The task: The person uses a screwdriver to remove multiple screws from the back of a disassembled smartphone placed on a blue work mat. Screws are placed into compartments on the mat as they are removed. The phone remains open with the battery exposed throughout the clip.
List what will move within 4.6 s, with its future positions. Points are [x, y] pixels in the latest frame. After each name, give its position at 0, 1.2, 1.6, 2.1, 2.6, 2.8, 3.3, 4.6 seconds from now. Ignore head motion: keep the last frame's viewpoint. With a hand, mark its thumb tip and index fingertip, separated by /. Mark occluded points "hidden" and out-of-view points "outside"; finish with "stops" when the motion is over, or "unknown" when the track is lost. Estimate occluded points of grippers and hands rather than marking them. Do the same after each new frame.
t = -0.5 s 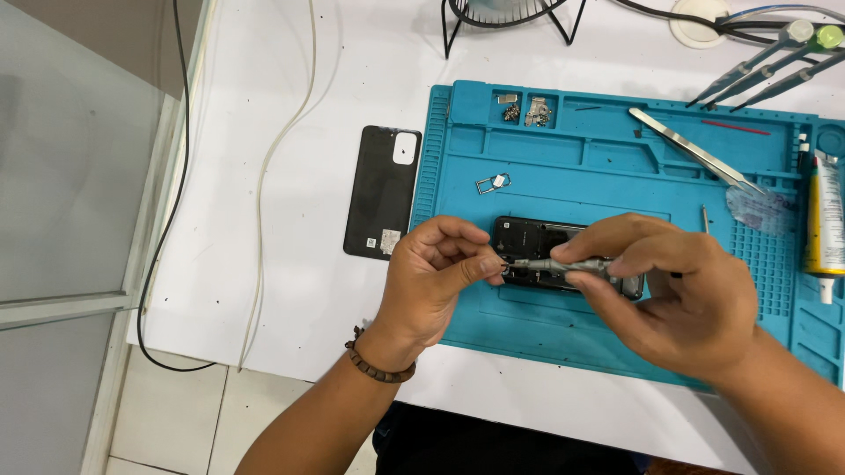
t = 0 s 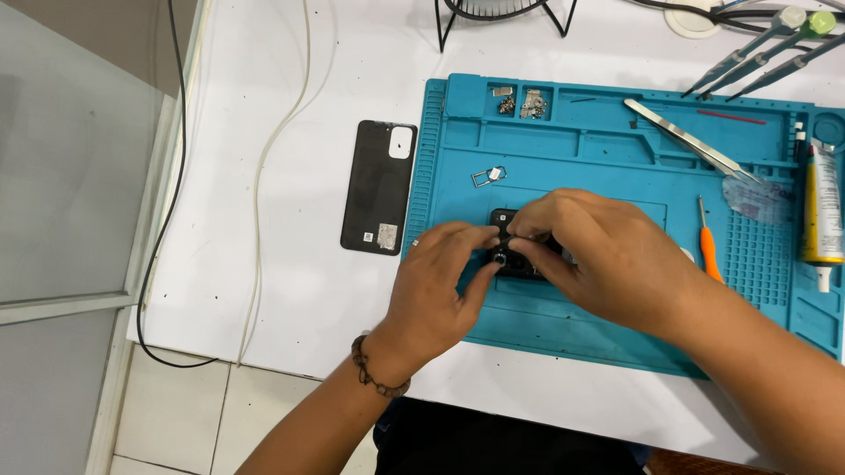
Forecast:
left hand: [493, 263]/[495, 234] [484, 261]/[487, 259] [482, 264]/[492, 253] [491, 256]/[493, 252] [489, 255]/[491, 253] [493, 256]/[492, 252] [493, 257]/[492, 251] [494, 258]/[501, 249]
right hand: [519, 250]/[524, 233] [507, 240]/[520, 217] [519, 236]/[522, 212] [514, 227]/[527, 217] [498, 224]/[527, 215] [510, 230]/[518, 210] [513, 226]/[523, 213] [506, 227]/[521, 224]

